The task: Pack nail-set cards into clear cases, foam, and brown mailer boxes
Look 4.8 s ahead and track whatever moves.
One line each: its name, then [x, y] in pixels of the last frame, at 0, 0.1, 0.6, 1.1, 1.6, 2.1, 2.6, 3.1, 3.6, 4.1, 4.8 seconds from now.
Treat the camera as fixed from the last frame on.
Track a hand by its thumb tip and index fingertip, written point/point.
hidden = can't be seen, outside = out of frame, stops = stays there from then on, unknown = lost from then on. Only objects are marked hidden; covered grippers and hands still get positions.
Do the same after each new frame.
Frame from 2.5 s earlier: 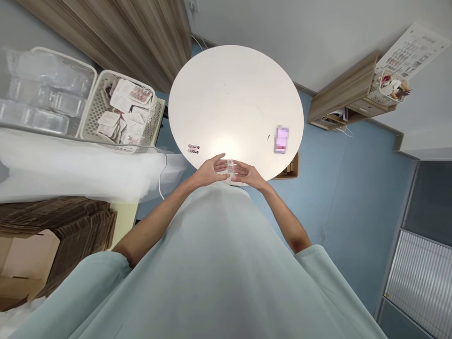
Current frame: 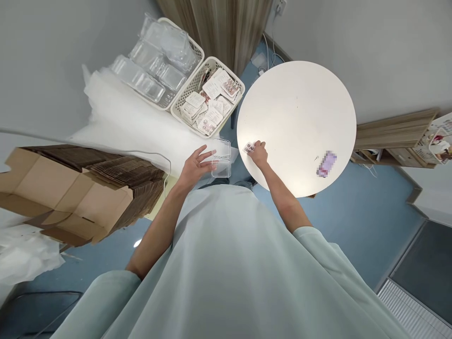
clear plastic hinged case: [221, 159] [223, 160] [259, 162] [297, 173] [306, 176] [302, 175] [296, 173] [294, 168] [296, 169] [288, 165] [257, 149]
nail-set card: [249, 149] [251, 149] [286, 156] [312, 179] [305, 186] [304, 186] [298, 185] [301, 172] [304, 173] [295, 168] [259, 151]
left hand: [218, 166]/[209, 144] [219, 166]/[211, 144] [253, 167]/[249, 145] [291, 179]/[290, 154] [302, 181]/[299, 156] [295, 179]/[295, 157] [286, 177]/[285, 156] [288, 159]/[284, 145] [292, 161]/[287, 145] [284, 169]/[273, 157] [253, 151]/[248, 147]
right hand: [249, 153]/[253, 147] [251, 153]/[255, 148] [286, 155]/[290, 152] [307, 175]/[308, 170] [301, 182]/[301, 176] [309, 173]/[307, 169] [319, 155]/[307, 157] [300, 180]/[300, 173] [301, 179]/[291, 180] [292, 174]/[285, 176] [256, 157]/[258, 161]

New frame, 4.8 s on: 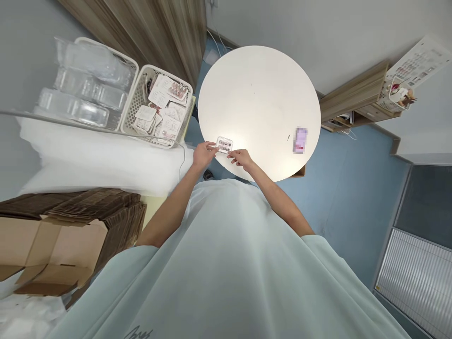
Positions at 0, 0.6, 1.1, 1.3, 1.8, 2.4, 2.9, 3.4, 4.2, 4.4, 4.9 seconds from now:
white foam sheet: hidden hidden hidden hidden hidden hidden [143, 176] [229, 150] [274, 142] [271, 141] [258, 141]
left hand: [222, 148]/[217, 145] [216, 157]/[215, 152] [198, 153]/[200, 147] [169, 157]/[166, 148] [143, 164]/[121, 161] [137, 167]/[118, 162] [165, 158]/[167, 142] [242, 132]/[247, 115] [265, 150]/[257, 144] [260, 149]/[252, 144] [247, 142]/[241, 136]
right hand: [226, 152]/[229, 156] [225, 158]/[225, 157] [214, 152]/[213, 154] [192, 152]/[192, 152] [157, 164]/[158, 163] [162, 160]/[163, 158] [175, 163]/[165, 134] [241, 151]/[237, 144] [289, 130]/[286, 135] [283, 132]/[282, 136] [266, 159]/[267, 160]

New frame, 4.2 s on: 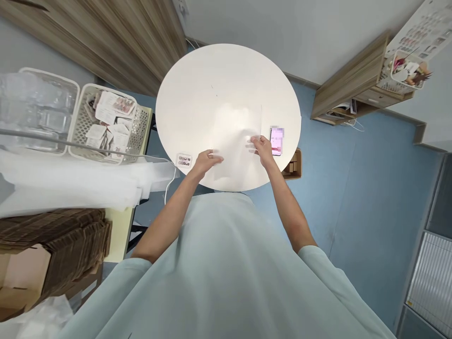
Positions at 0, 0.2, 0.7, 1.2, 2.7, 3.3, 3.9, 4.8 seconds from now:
clear plastic hinged case: [184, 161] [184, 161] [184, 161] [186, 161] [221, 167] [214, 166] stops
nail-set card: [184, 161] [184, 161] [184, 161] hidden [223, 167] [215, 167] stops
white foam sheet: [237, 149] [235, 147] [226, 148] [228, 146] [228, 149] [225, 146] stops
left hand: [225, 159]/[219, 152] [221, 157]/[216, 153] [211, 150]/[208, 144] [193, 168]/[194, 154] [221, 174]/[227, 161] [211, 164]/[212, 162] [211, 168]/[213, 169] [208, 165]/[211, 163]
right hand: [250, 134]/[251, 139] [247, 136]/[250, 140] [236, 166]/[240, 167] [240, 163]/[243, 161] [242, 176]/[242, 175] [218, 171]/[217, 171] [214, 173]/[213, 172] [222, 168]/[225, 169]

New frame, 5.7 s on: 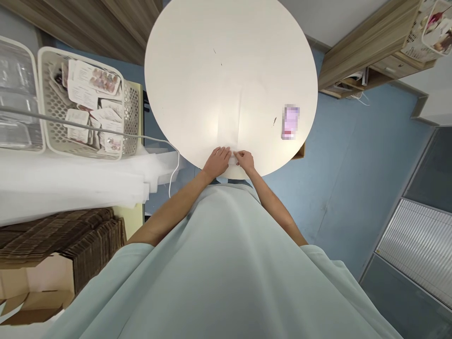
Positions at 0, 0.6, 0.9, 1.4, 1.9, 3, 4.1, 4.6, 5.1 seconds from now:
white foam sheet: [228, 129] [225, 128] [224, 128] [225, 122] [226, 126] [228, 133] [226, 142] [224, 142] [217, 144]
left hand: [226, 164]/[233, 152] [229, 159]/[230, 151] [227, 156]/[221, 144] [219, 144]/[213, 138] [225, 148]/[229, 136] [223, 144]/[216, 132] [225, 151]/[222, 150] [220, 149]/[213, 143] [210, 155]/[210, 146]
right hand: [235, 152]/[235, 155] [237, 157]/[232, 150] [235, 149]/[233, 145] [233, 141]/[235, 142] [231, 149]/[228, 138] [234, 143]/[236, 139] [234, 152]/[230, 143] [234, 144]/[226, 137] [220, 155]/[221, 149]

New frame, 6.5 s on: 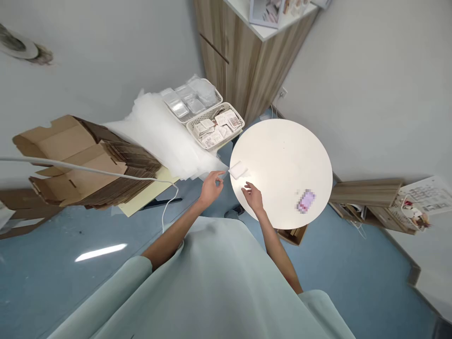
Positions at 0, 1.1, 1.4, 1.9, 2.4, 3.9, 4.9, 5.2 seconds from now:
brown cardboard mailer box: [81, 174] [71, 174] [72, 171] [1, 160] outside [275, 187] stops
left hand: [220, 182]/[226, 173] [121, 174]/[131, 175] [118, 169]/[129, 170] [81, 165]/[100, 160] [109, 164]/[129, 159] [249, 197]/[255, 193] [250, 194]/[255, 179] [253, 188]/[256, 184]
right hand: [243, 188]/[244, 182] [133, 179]/[133, 172] [134, 184]/[133, 177] [142, 185]/[143, 184] [123, 143]/[152, 149] [282, 198]/[286, 193] [262, 205]/[277, 188] [262, 205]/[276, 188]

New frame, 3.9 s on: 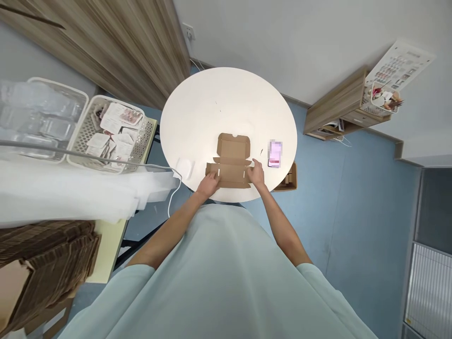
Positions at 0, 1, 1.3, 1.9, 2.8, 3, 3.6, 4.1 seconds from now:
left hand: [217, 186]/[222, 177] [215, 182]/[213, 163] [214, 176]/[217, 169] [212, 174]/[212, 173] [217, 176]/[216, 174] stops
right hand: [249, 167]/[251, 159] [235, 184]/[240, 159] [235, 185]/[239, 160] [235, 185]/[239, 160] [237, 183]/[242, 163] [253, 178]/[257, 171] [250, 179]/[248, 180] [242, 177]/[243, 180]

